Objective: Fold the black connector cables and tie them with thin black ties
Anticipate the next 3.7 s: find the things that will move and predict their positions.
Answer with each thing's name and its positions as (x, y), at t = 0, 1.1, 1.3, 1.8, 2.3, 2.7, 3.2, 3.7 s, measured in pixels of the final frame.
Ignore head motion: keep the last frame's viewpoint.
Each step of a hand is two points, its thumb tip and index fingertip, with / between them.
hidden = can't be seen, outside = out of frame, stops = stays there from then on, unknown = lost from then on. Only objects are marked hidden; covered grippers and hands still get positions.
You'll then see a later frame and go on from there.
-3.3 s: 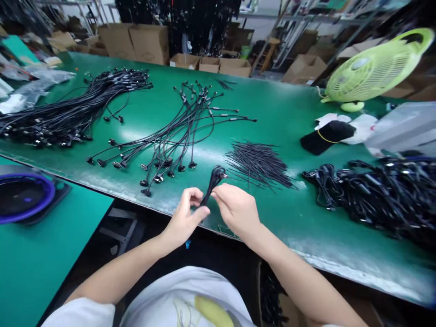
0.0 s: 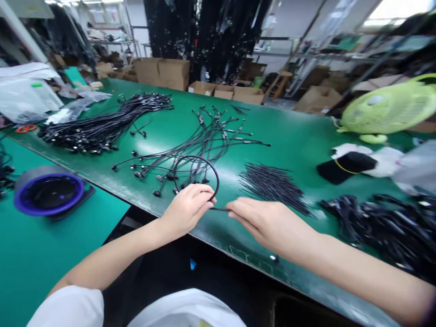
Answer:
black connector cable: (215, 193) (194, 186) (195, 186) (226, 212) (220, 212) (231, 233) (231, 233) (236, 260)
left hand: (213, 203)/(215, 204) (154, 181)/(163, 184) (155, 181)/(164, 178) (215, 213)/(218, 223) (223, 227)/(218, 233) (229, 259)/(226, 261) (231, 243)/(225, 256) (244, 258)/(236, 269)
right hand: (231, 212)/(231, 214) (266, 207)/(263, 207) (261, 214)/(260, 216) (233, 211)/(233, 207) (239, 207)/(233, 222) (248, 215)/(231, 222) (248, 203)/(227, 208) (237, 262)/(245, 265)

